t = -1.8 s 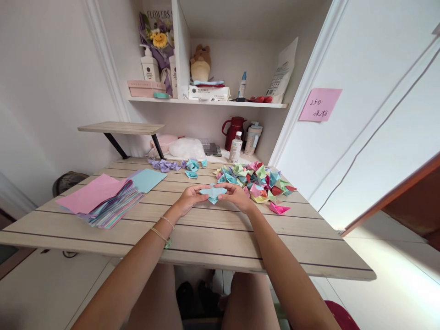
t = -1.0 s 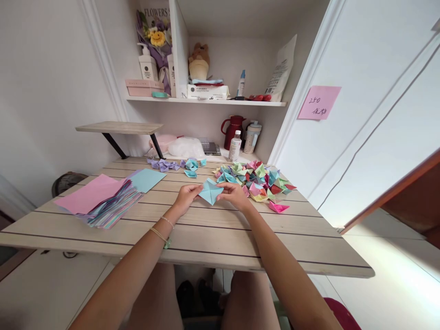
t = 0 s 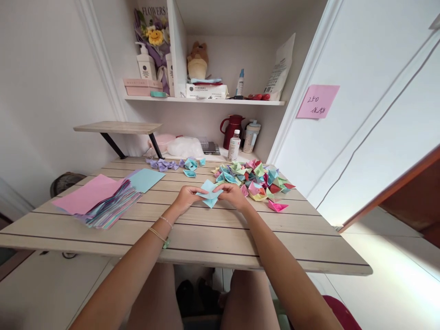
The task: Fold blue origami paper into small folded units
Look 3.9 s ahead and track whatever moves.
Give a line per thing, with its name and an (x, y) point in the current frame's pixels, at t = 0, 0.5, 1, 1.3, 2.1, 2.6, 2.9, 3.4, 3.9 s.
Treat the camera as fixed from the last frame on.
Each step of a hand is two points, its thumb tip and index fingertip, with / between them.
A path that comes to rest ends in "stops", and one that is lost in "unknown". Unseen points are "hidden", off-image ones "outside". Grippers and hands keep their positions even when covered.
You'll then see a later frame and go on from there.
right hand: (215, 196)/(215, 193) (218, 189)/(223, 195) (216, 190)/(215, 185) (216, 191)/(214, 188) (212, 195)/(213, 184) (213, 197)/(213, 191) (216, 190)/(216, 187) (214, 192)/(212, 186) (219, 186)/(219, 181)

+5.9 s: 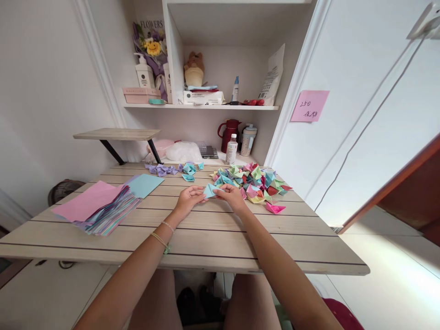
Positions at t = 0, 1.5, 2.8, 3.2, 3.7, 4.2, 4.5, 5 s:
light blue origami paper: (210, 191) (205, 193) (210, 195) (206, 193) (207, 194) (208, 199) (207, 199) (211, 195)
left hand: (206, 196)/(204, 191) (207, 197)/(204, 193) (208, 201)/(210, 196) (205, 197)/(207, 196) (206, 196)/(207, 196) (207, 196)/(209, 198) (205, 192)/(212, 197) (209, 200)/(204, 190)
right hand: (215, 192)/(220, 193) (210, 193)/(211, 187) (213, 192)/(214, 190) (211, 197)/(208, 186) (211, 198)/(208, 187) (211, 200)/(206, 193) (209, 199)/(205, 191) (215, 195)/(213, 188)

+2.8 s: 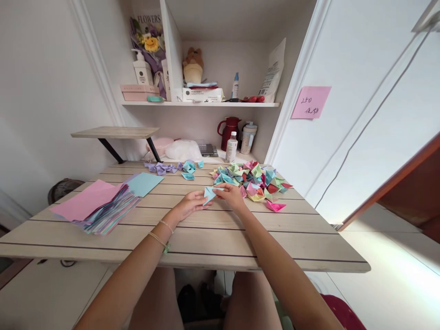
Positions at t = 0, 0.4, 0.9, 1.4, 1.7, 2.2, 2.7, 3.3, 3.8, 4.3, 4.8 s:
left hand: (208, 200)/(210, 194) (205, 195)/(207, 194) (205, 195)/(207, 195) (206, 194)/(209, 197) (204, 190)/(212, 195) (209, 198)/(204, 188) (204, 199)/(206, 197) (209, 195)/(208, 188) (210, 199)/(207, 194) (206, 193)/(205, 192) (206, 193)/(204, 191)
right hand: (213, 191)/(214, 188) (211, 195)/(207, 185) (211, 196)/(208, 185) (211, 198)/(205, 191) (209, 198)/(204, 190) (215, 194)/(213, 186) (208, 197)/(204, 193) (214, 191)/(212, 186) (210, 195)/(210, 191) (215, 192)/(210, 189) (213, 191)/(211, 188)

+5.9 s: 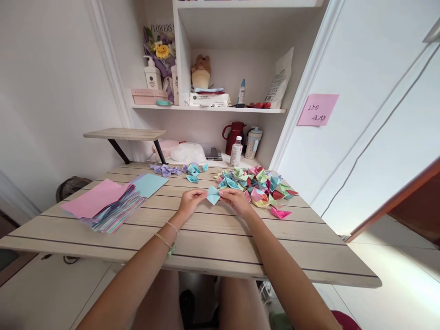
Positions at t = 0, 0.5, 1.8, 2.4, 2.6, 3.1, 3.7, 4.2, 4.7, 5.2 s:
left hand: (208, 196)/(207, 195) (209, 196)/(208, 192) (205, 194)/(203, 192) (212, 197)/(212, 196) (211, 196)/(211, 195) (212, 199)/(212, 198) (211, 195)/(211, 199) (209, 195)/(209, 194) (210, 197)/(209, 194) (215, 206)/(211, 198)
right hand: (221, 194)/(219, 192) (220, 196)/(220, 191) (214, 195)/(215, 194) (216, 194)/(215, 195) (216, 195)/(216, 196) (214, 198)/(215, 200) (218, 192)/(218, 192) (218, 193)/(219, 195) (217, 195)/(218, 193) (212, 201)/(213, 203)

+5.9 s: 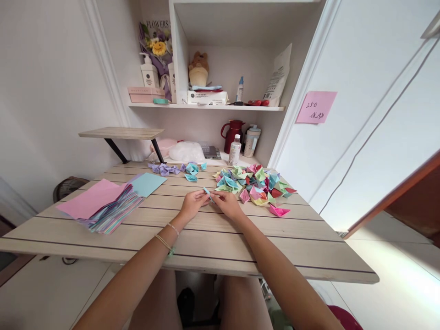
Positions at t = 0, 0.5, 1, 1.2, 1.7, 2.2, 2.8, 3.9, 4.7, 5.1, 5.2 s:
right hand: (213, 196)/(209, 195) (213, 201)/(209, 201) (216, 196)/(214, 193) (217, 196)/(217, 193) (213, 195)/(216, 193) (213, 194)/(215, 194) (211, 200)/(209, 195) (212, 195)/(210, 193) stops

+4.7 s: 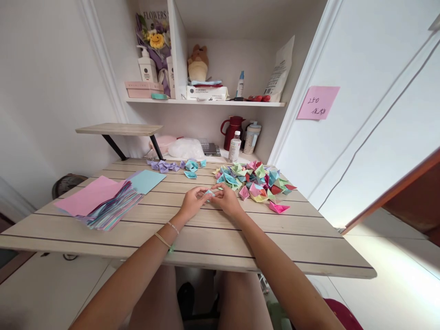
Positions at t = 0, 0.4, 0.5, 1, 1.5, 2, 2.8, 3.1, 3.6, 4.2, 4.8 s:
left hand: (211, 195)/(211, 193) (210, 193)/(210, 191) (209, 192)/(211, 189) (209, 193)/(212, 191) (209, 193)/(211, 190) (209, 194)/(211, 191) (208, 193)/(209, 189) (209, 198)/(211, 192) (209, 201)/(212, 191) (207, 200)/(210, 187) (205, 199)/(207, 184)
right hand: (210, 199)/(213, 191) (210, 196)/(210, 188) (211, 194)/(211, 188) (213, 192)/(214, 186) (213, 193)/(214, 186) (213, 193)/(213, 188) (212, 197)/(209, 193) (213, 200)/(210, 197) stops

